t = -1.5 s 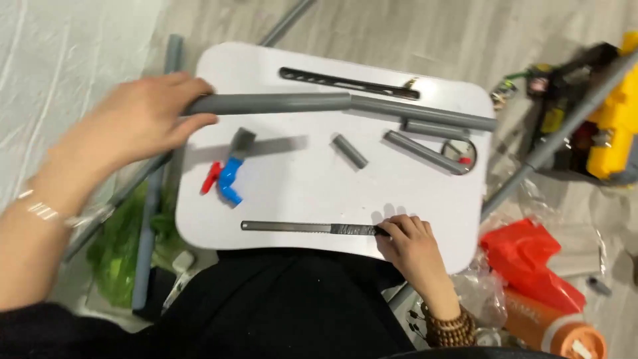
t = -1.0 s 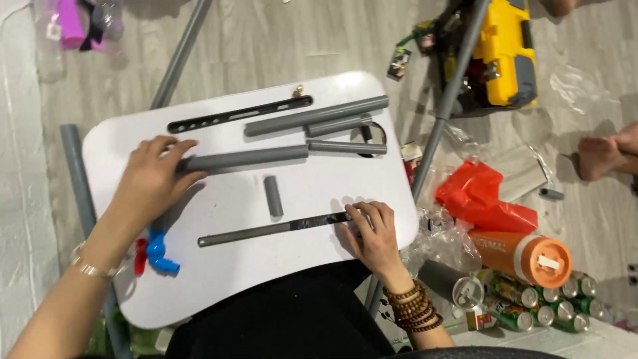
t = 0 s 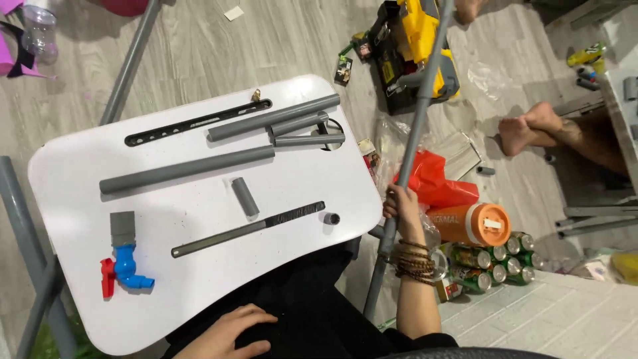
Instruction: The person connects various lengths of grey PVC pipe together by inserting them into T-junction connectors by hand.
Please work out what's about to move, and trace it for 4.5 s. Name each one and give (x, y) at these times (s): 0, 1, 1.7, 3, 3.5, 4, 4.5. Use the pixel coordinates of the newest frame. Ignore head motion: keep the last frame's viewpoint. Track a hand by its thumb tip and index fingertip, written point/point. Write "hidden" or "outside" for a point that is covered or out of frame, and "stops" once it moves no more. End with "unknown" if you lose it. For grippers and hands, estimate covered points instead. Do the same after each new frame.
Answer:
long grey PVC pipe with middle T-junction: (391, 224) (417, 198) (409, 194) (373, 170) (280, 144) (251, 139) (223, 144)
long grey PVC pipe with end T-junction: (439, 40) (152, 54) outside (98, 157) (130, 174) (88, 181) (88, 170)
left hand: (271, 345)/(280, 321) (124, 186)/(97, 122) (164, 204)/(182, 201) (146, 63)/(146, 72) (162, 92)/(167, 95) (127, 107)/(147, 99) (143, 90)/(145, 101)
right hand: (389, 185)/(392, 193) (411, 209)/(421, 211) (396, 196)/(404, 193) (422, 51)/(415, 81) outside/(316, 37) (327, 9)/(289, 37) (262, 106)/(240, 81)

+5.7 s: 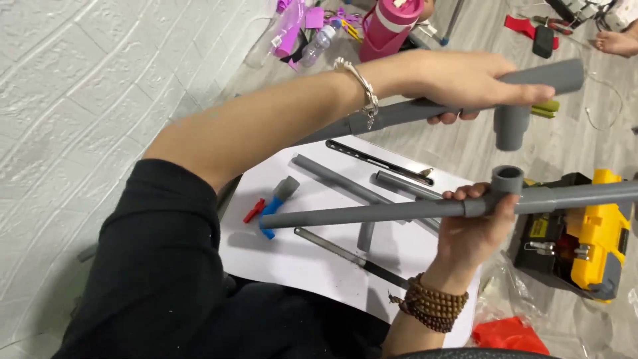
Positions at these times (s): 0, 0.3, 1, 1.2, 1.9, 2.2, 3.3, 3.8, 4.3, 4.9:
long grey PVC pipe with middle T-junction: (498, 202) (562, 237) (506, 217) (503, 212) (511, 217) (510, 213) (514, 211) (510, 208) (511, 211) (620, 256)
long grey PVC pipe with end T-junction: (374, 120) (360, 105) (386, 106) (388, 119) (375, 129) (373, 128) (413, 146) (415, 145) (422, 150) (423, 129)
left hand: (552, 96)/(510, 111) (548, 58)/(504, 74) (573, 156)/(544, 145) (583, 174)/(552, 148) (593, 164)/(543, 160) (590, 162)/(532, 153) (583, 146)/(521, 151) (565, 147)/(517, 155) (567, 158)/(520, 163) (565, 133)/(525, 166)
right hand: (512, 199)/(500, 175) (587, 235)/(560, 212) (541, 207)/(510, 211) (527, 204)/(499, 209) (530, 214)/(505, 200) (532, 206)/(497, 203) (546, 208)/(520, 186) (530, 207)/(508, 186) (532, 207)/(520, 191) outside

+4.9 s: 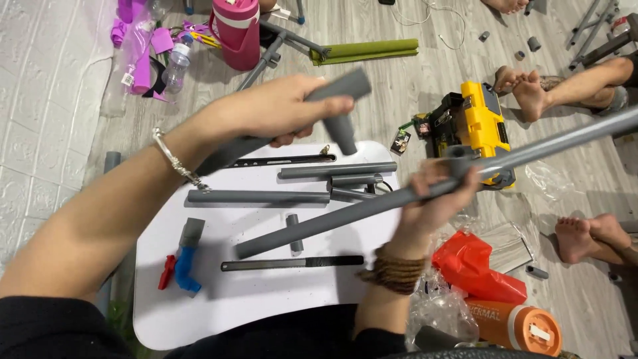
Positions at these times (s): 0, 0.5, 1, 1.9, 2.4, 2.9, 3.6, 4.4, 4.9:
long grey PVC pipe with middle T-junction: (459, 177) (497, 190) (391, 176) (392, 173) (389, 174) (393, 184) (413, 203) (435, 176) (395, 144)
long grey PVC pipe with end T-junction: (234, 150) (226, 161) (252, 161) (249, 163) (257, 161) (269, 158) (293, 164) (258, 150) (224, 119)
left hand: (351, 105)/(346, 141) (340, 129)/(317, 146) (392, 107)/(365, 122) (378, 116)/(353, 132) (381, 133)/(360, 136) (383, 155)/(368, 144) (426, 151)/(397, 147) (471, 108)/(396, 100) (418, 81)/(407, 24)
right hand: (475, 167)/(463, 154) (539, 178)/(506, 179) (404, 166)/(390, 153) (403, 166)/(387, 154) (402, 164)/(384, 149) (405, 171)/(372, 168) (425, 180)/(397, 193) (461, 137)/(425, 155) (409, 114)/(384, 154)

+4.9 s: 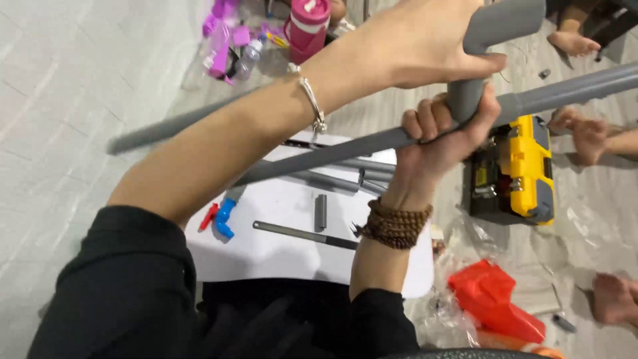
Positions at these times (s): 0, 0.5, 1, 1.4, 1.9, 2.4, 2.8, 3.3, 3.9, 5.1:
long grey PVC pipe with middle T-junction: (469, 118) (452, 133) (493, 155) (509, 134) (460, 119) (437, 113) (455, 120) (424, 138) (397, 180) (394, 185)
long grey PVC pipe with end T-junction: (319, 80) (317, 99) (347, 113) (380, 140) (335, 157) (337, 159) (353, 144) (295, 129) (294, 150) (282, 184)
left hand: (501, 64)/(499, 16) (472, 81)/(430, 83) (327, 147)/(320, 118) (318, 193)/(332, 183) (318, 199)/(351, 197) (319, 201)/(339, 207) (353, 161)/(361, 150) (351, 142)/(341, 135) (353, 182)/(349, 163) (232, 170)/(253, 159)
right hand: (488, 90)/(454, 128) (466, 106)/(439, 126) (515, 135)/(479, 150) (561, 119)/(523, 104) (445, 147)/(430, 120) (426, 138)/(413, 120) (445, 145)/(414, 161) (457, 175)/(457, 182) (406, 197)/(409, 180) (412, 222)/(413, 200)

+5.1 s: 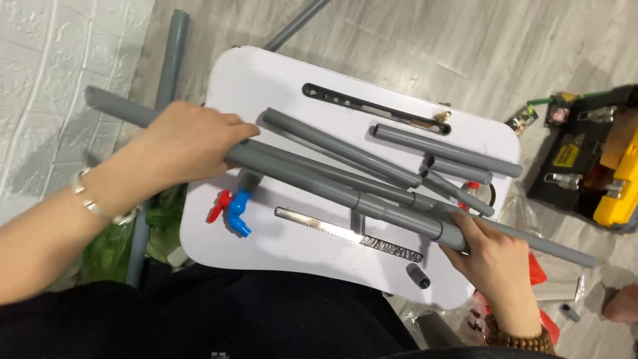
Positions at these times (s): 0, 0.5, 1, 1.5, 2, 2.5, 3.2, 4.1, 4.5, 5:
long grey PVC pipe with middle T-junction: (439, 210) (428, 210) (442, 217) (448, 224) (443, 215) (446, 204) (452, 200) (460, 193) (431, 183) (432, 182)
long grey PVC pipe with end T-junction: (289, 172) (300, 153) (304, 145) (282, 148) (300, 156) (276, 132) (298, 134) (325, 130) (316, 137) (330, 140)
left hand: (221, 152)/(254, 133) (205, 126)/(275, 121) (251, 110)/(286, 113) (308, 191)/(319, 140) (337, 176)/(332, 164) (347, 156)/(349, 159) (381, 190)/(376, 164) (378, 178)/(383, 148) (361, 182)/(364, 158) (369, 184)/(369, 158)
right hand: (443, 241)/(454, 217) (450, 244)/(462, 222) (452, 248)/(464, 225) (442, 244)/(458, 226) (437, 242)/(453, 224) (445, 228)/(462, 212) (497, 188)/(505, 204) (434, 203)/(456, 176) (445, 187)/(443, 179) (448, 210)/(442, 201)

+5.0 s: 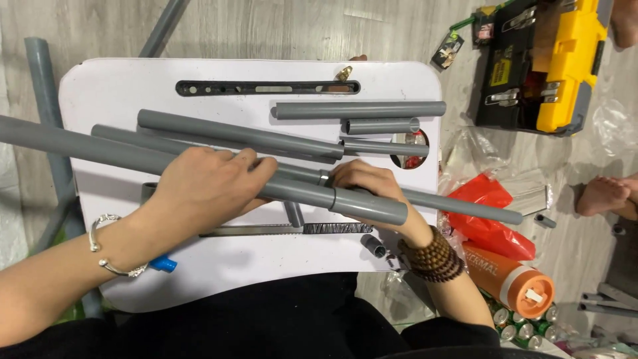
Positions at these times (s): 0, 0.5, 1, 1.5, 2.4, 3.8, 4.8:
long grey PVC pipe with middle T-junction: (324, 179) (328, 177) (321, 187) (298, 193) (297, 197) (287, 180) (274, 185)
long grey PVC pipe with end T-junction: (199, 170) (185, 145) (148, 136) (129, 148) (155, 148) (148, 144) (145, 149)
short thin grey PVC pipe: (386, 148) (386, 148) (386, 148) (383, 143) (387, 201) (387, 201) hidden
small brass fitting: (344, 74) (344, 74) (344, 74) (344, 74) (344, 74) (344, 74) (341, 87)
left hand: (264, 199)/(254, 172) (254, 177)/(258, 143) (347, 222)/(356, 168) (317, 201)/(322, 164) (319, 202)/(328, 166) (329, 201)/(337, 174) (321, 207)/(337, 178)
right hand: (339, 209)/(339, 196) (340, 196)/(338, 185) (319, 195)/(325, 184) (389, 133)/(383, 115) (398, 212)/(400, 194) (386, 125)/(375, 106) (340, 96)/(335, 87)

